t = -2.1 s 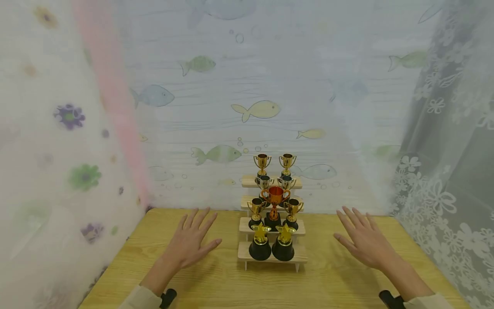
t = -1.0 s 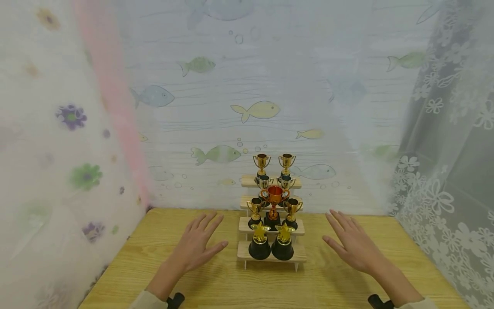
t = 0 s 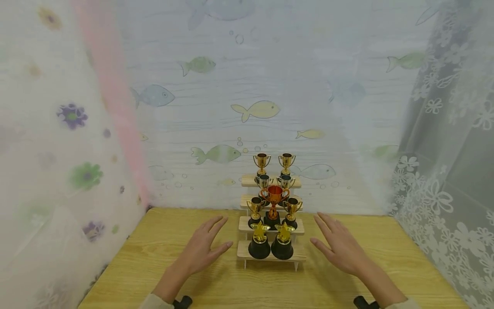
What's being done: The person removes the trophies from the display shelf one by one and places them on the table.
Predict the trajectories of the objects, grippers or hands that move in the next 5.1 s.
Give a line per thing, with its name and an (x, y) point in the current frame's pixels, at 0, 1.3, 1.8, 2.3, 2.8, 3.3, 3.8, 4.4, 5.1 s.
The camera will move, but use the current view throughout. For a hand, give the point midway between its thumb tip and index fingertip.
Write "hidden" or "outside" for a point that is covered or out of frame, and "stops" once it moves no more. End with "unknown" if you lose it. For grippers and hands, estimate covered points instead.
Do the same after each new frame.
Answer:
left hand: (228, 229) (247, 227) (252, 229) (255, 234) (256, 236) (259, 238) stops
right hand: (310, 226) (295, 225) stops

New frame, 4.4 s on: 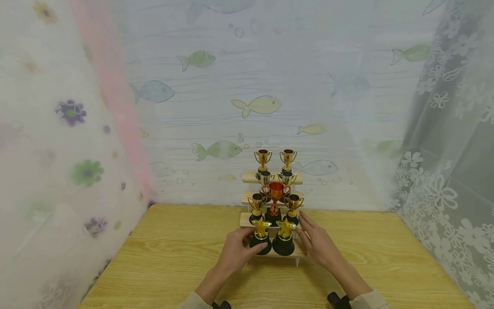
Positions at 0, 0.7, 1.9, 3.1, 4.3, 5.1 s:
gold star trophy with black base: (261, 237) (259, 237) (247, 233) (231, 229) (223, 222) (223, 218)
left hand: (262, 236) (260, 235) (246, 231) (231, 228) (223, 222) (223, 218)

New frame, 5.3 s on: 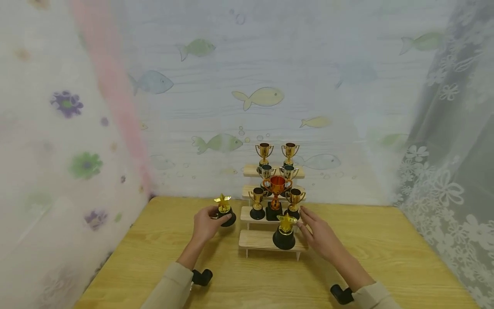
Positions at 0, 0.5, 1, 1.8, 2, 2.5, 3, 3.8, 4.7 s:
left hand: (225, 212) (225, 210) (226, 211) (227, 212) (226, 212) (221, 214) (220, 215) (228, 221) (242, 225)

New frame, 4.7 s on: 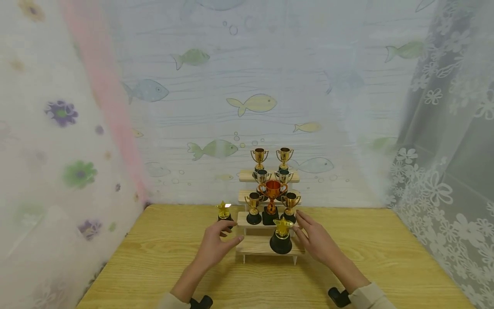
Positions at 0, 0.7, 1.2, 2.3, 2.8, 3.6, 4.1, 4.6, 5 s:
gold star trophy with black base: (282, 236) (282, 236) (282, 236) (282, 236) (282, 236) (282, 237) (278, 237) (269, 236) (259, 234)
left hand: (239, 230) (248, 234) (260, 237) (280, 238) (281, 237) (282, 237) (279, 237) (270, 236) (260, 236)

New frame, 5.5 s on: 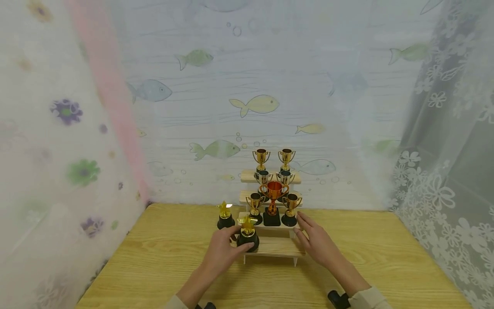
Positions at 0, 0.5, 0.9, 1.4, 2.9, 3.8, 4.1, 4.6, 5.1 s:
gold star trophy with black base: (248, 234) (242, 233) (235, 231) (224, 228) (206, 222) stops
left hand: (247, 234) (241, 235) (234, 233) (223, 230) (205, 226) (203, 226) (204, 226) (202, 227) (200, 234)

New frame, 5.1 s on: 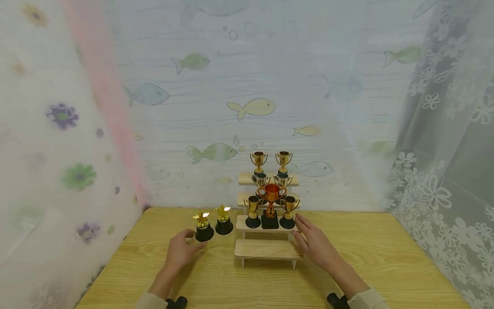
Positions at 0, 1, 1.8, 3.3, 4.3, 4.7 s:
left hand: (198, 238) (224, 229) (237, 226) (248, 218) (254, 216) (254, 216)

